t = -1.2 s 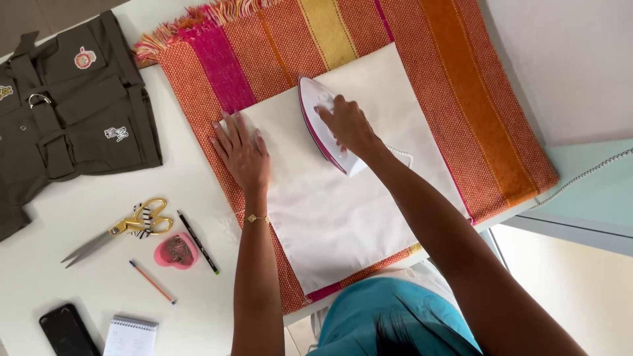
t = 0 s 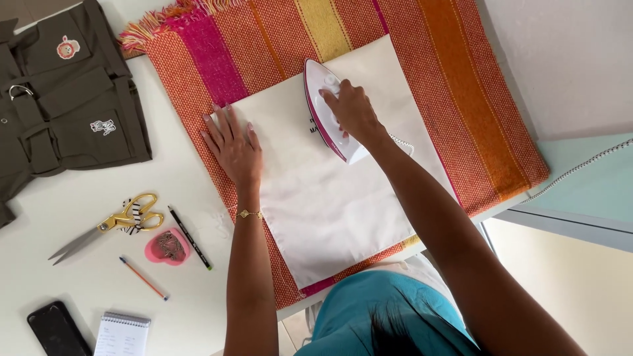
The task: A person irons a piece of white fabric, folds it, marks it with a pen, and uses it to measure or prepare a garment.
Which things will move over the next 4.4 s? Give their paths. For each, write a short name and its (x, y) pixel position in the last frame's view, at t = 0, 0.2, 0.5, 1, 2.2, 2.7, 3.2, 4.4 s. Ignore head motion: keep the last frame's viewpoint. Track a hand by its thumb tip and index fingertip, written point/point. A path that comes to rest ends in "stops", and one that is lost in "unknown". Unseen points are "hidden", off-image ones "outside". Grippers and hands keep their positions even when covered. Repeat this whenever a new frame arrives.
white and magenta clothes iron: (333, 112) (336, 111) (333, 111) (317, 120) (316, 122) (326, 122) (332, 122) (324, 125)
right hand: (324, 93)/(338, 97) (324, 92)/(339, 98) (323, 94)/(336, 103) (305, 104)/(318, 100) (306, 99)/(319, 102) (312, 102)/(328, 106) (321, 99)/(336, 103) (314, 106)/(327, 111)

